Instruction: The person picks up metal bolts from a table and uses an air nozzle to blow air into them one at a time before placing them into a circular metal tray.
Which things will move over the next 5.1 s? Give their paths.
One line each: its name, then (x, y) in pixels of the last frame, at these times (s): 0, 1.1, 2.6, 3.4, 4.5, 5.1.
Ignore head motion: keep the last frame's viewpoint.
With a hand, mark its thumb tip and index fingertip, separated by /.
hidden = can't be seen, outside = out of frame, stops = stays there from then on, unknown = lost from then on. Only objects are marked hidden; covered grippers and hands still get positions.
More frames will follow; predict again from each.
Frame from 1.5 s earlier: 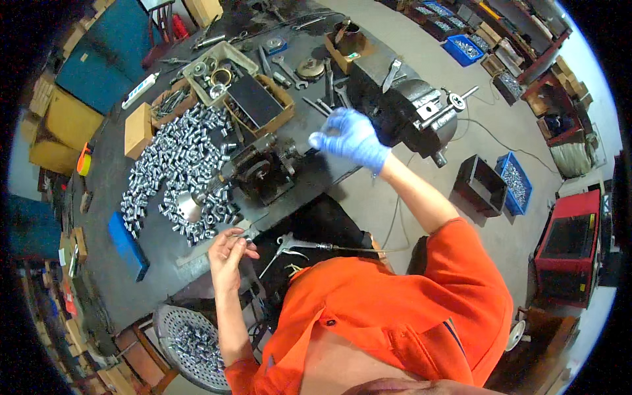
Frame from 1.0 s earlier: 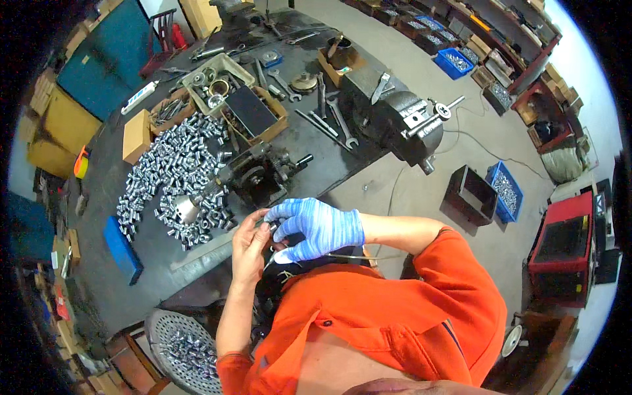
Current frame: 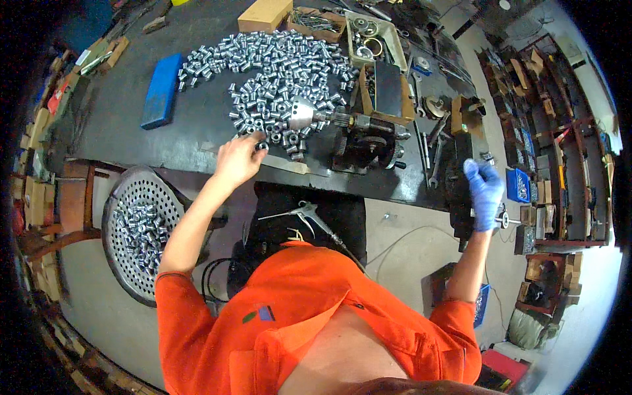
small silver metal bolt: (262, 146) (271, 137) (294, 109) (289, 109) (124, 220) hidden
black machine crank handle: (399, 165) (410, 175) (411, 135) (427, 130) (407, 157) (403, 156)
left hand: (262, 152)/(259, 139) (273, 146)/(268, 140) (292, 111)/(296, 104) (289, 101)/(291, 117) (130, 219)/(121, 218) (236, 139)/(233, 132)
right hand: (468, 164)/(471, 166) (412, 172)/(410, 173) (428, 112)/(412, 115) (460, 104)/(441, 106) (434, 148)/(419, 146) (422, 141)/(411, 143)

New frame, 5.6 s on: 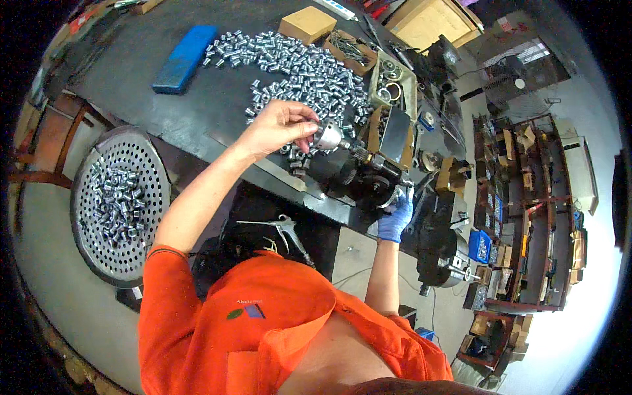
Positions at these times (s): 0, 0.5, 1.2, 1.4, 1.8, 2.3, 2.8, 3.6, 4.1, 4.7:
small silver metal bolt: (317, 129) (318, 127) (316, 129) (314, 128) (317, 128) (316, 128) (315, 126) (210, 130) hidden hidden
black machine crank handle: (393, 200) (403, 215) (424, 197) (418, 171) (398, 211) (419, 206) (413, 170) (416, 170) (393, 211) (393, 203)
left hand: (311, 127)/(315, 124) (315, 128)/(320, 127) (314, 129)/(317, 128) (314, 121)/(312, 124) (317, 128)/(318, 127) (319, 123)/(311, 137) (317, 117)/(306, 137) (210, 125)/(211, 127) (229, 143)/(226, 132) (288, 129)/(290, 128)
right hand: (412, 191)/(400, 184) (428, 203)/(411, 202) (455, 187)/(433, 186) (444, 157)/(427, 157) (420, 198)/(406, 199) (450, 196)/(430, 194) (434, 156)/(421, 160) (440, 154)/(427, 158) (418, 201)/(403, 200) (414, 194)/(401, 195)

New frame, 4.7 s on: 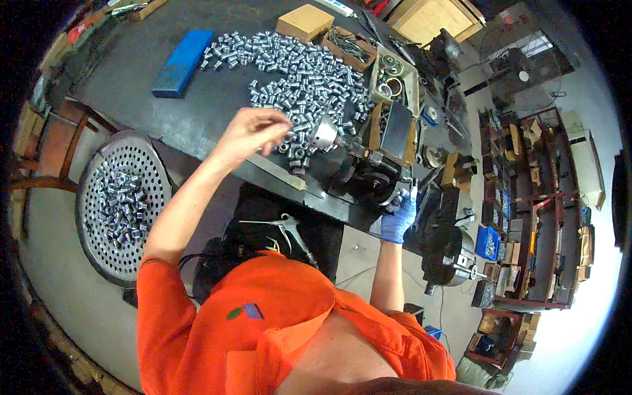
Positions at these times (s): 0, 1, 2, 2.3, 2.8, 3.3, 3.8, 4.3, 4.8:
small silver metal bolt: hidden hidden hidden (307, 161) (292, 155) (314, 128) (314, 128) (316, 127) (311, 122)
black machine crank handle: (396, 200) (429, 185) (427, 192) (421, 199) (397, 207) (399, 207) (425, 197) (404, 177) (419, 207)
left hand: (284, 128)/(287, 127) (301, 131)/(300, 147) (278, 163)/(281, 156) (297, 168)/(303, 159) (292, 159)/(288, 155) (310, 123)/(315, 124) (309, 127)/(316, 122) (313, 127)/(317, 124) (309, 117)/(311, 118)
right hand: (417, 191)/(404, 192) (461, 170)/(440, 169) (458, 178)/(437, 176) (450, 187)/(432, 188) (422, 193)/(406, 195) (423, 192)/(406, 196) (456, 183)/(434, 184) (421, 154)/(409, 159) (448, 194)/(428, 196)

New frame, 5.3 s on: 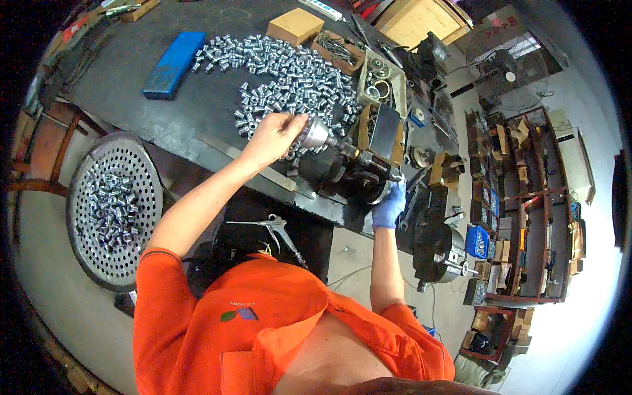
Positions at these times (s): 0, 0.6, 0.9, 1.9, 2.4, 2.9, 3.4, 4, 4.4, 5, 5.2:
small silver metal bolt: (303, 125) (306, 126) (269, 140) hidden hidden hidden hidden hidden hidden hidden hidden
small silver metal bolt: hidden hidden hidden hidden (250, 147) (251, 151) (263, 149) (264, 144) (293, 125) (305, 128) (306, 128)
black machine crank handle: (385, 193) (412, 207) (384, 198) (384, 198) (385, 198) (385, 196) (381, 196) (381, 197) (384, 198) (385, 197) (389, 207)
left hand: (306, 117)/(297, 139) (304, 121)/(301, 138) (264, 144)/(262, 147) (251, 155)/(249, 142) (254, 153)/(244, 149) (254, 156)/(247, 147) (260, 153)/(263, 145) (259, 146)/(264, 139) (289, 123)/(291, 125) (303, 127)/(304, 128) (304, 129)/(306, 126)
right hand: (407, 179)/(393, 179) (445, 198)/(428, 200) (408, 186)/(397, 180) (408, 188)/(394, 186) (406, 187)/(396, 175) (405, 190)/(392, 189) (400, 188)/(391, 190) (401, 188)/(391, 189) (397, 189)/(394, 184) (404, 187)/(393, 183) (414, 195)/(397, 196)

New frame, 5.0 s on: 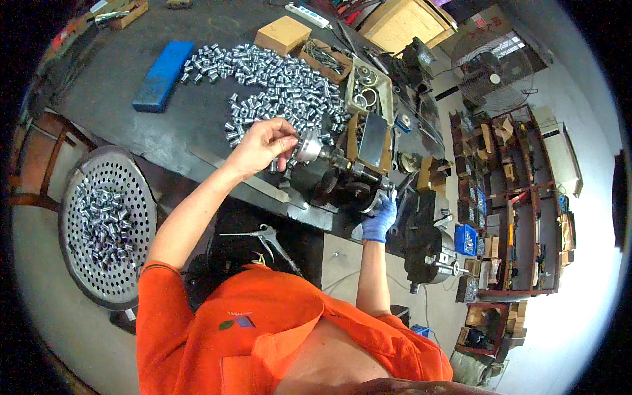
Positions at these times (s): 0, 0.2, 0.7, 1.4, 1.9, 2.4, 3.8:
small silver metal bolt: (297, 141) (298, 141) (296, 142) (296, 142) (293, 138) (272, 136) hidden
black machine crank handle: (375, 203) (379, 213) (404, 173) (376, 198) (407, 204) (393, 172) (375, 205)
left hand: (295, 140)/(296, 141) (297, 142)/(299, 139) (293, 143)/(294, 139) (296, 141)/(295, 142) (295, 131)/(293, 138) (268, 128)/(266, 131) (273, 152)/(275, 147)
right hand: (393, 194)/(382, 189) (404, 201)/(387, 203) (430, 159)/(413, 161) (391, 178)/(383, 182) (435, 194)/(418, 194) (410, 156)/(400, 164) (394, 191)/(384, 192)

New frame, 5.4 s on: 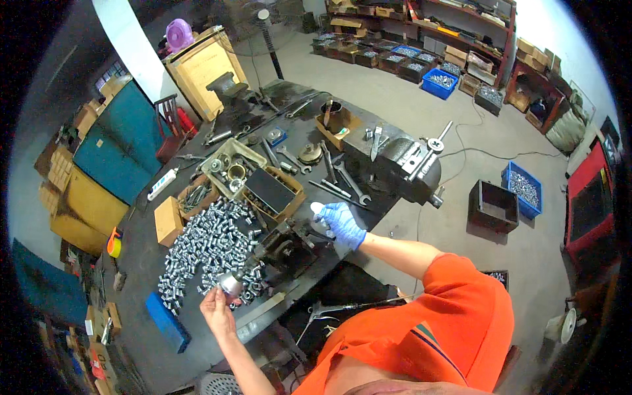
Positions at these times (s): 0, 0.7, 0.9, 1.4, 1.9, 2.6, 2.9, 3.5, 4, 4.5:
small silver metal bolt: (220, 290) (220, 290) (220, 287) (232, 284) (230, 281) (232, 275) (232, 275) (227, 280) (222, 313) outside
black machine crank handle: (325, 222) (322, 221) (317, 214) (305, 193) (329, 208) (309, 185) (326, 203) (305, 186) (322, 212) (326, 204)
left hand: (220, 290)/(222, 285) (219, 290)/(222, 286) (221, 289)/(220, 283) (228, 285)/(227, 280) (232, 284)/(231, 279) (228, 275)/(235, 276) (223, 275)/(236, 279) (221, 279)/(234, 283) (219, 315)/(225, 313) outside
right hand: (317, 209)/(317, 220) (312, 204)/(316, 219) (309, 196)/(310, 209) (297, 179)/(295, 186) (324, 175)/(321, 196) (302, 150)/(295, 170) (324, 167)/(316, 190) (299, 156)/(297, 168) (312, 183)/(313, 196) (324, 169)/(318, 188)

